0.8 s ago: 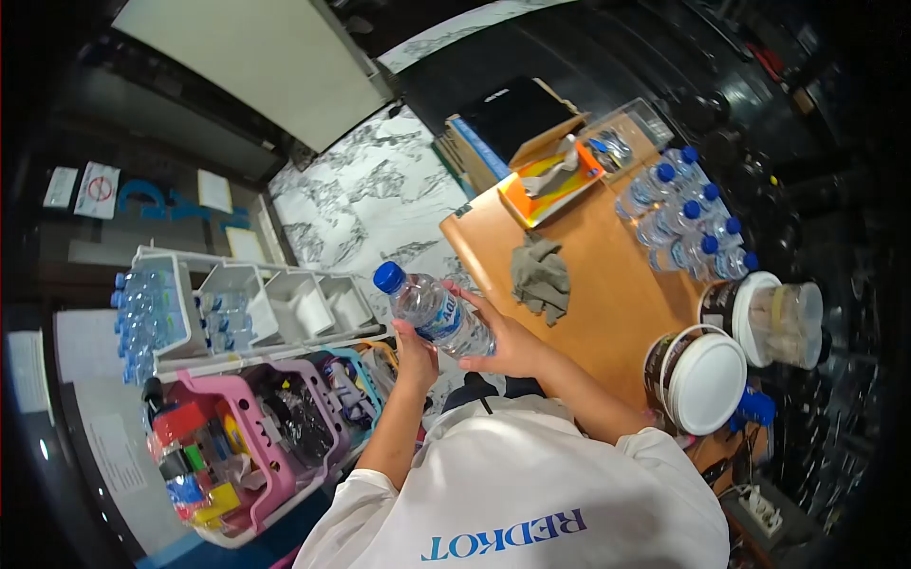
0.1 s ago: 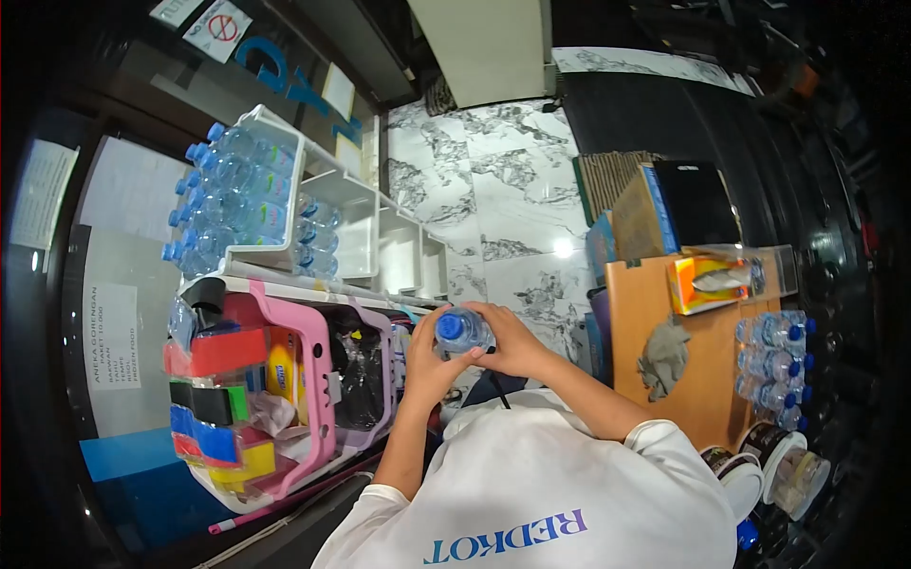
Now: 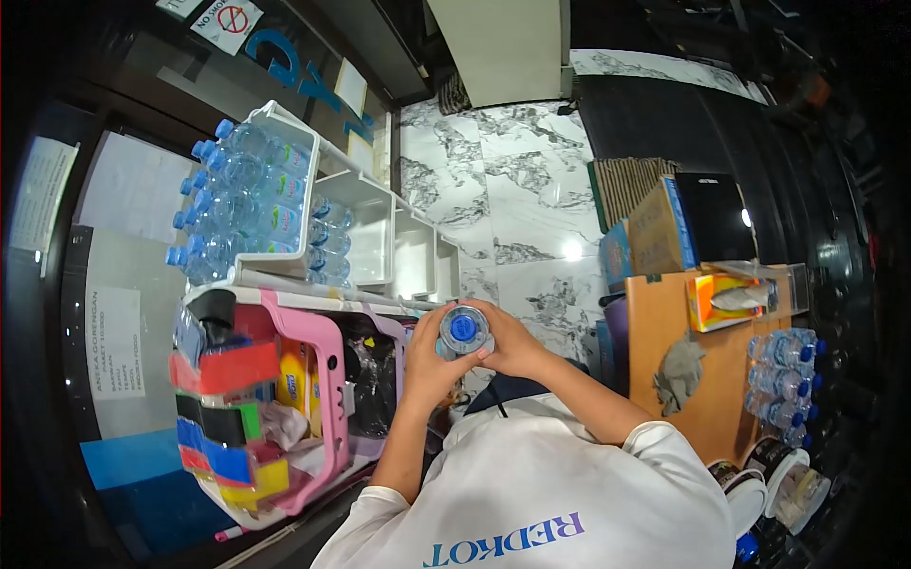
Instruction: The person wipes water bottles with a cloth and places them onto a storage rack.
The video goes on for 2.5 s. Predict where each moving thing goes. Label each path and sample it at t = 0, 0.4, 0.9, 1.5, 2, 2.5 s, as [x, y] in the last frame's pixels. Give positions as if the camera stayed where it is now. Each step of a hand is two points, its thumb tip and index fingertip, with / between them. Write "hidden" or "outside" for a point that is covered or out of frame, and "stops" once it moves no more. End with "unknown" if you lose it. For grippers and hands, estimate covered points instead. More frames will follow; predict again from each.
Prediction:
clear water bottle with blue cap: [464, 331] [385, 228] [332, 249] [340, 265] [336, 249] [334, 261]
left hand: [483, 349]/[452, 303] [397, 288]/[370, 265] [375, 297]/[363, 281] [367, 293]/[359, 289] [365, 293]/[361, 291] [423, 278]/[423, 269]
right hand: [469, 353]/[468, 298] [390, 266]/[393, 229] [344, 271]/[332, 246] [352, 285]/[331, 265] [356, 262]/[348, 249] [468, 238]/[467, 234]

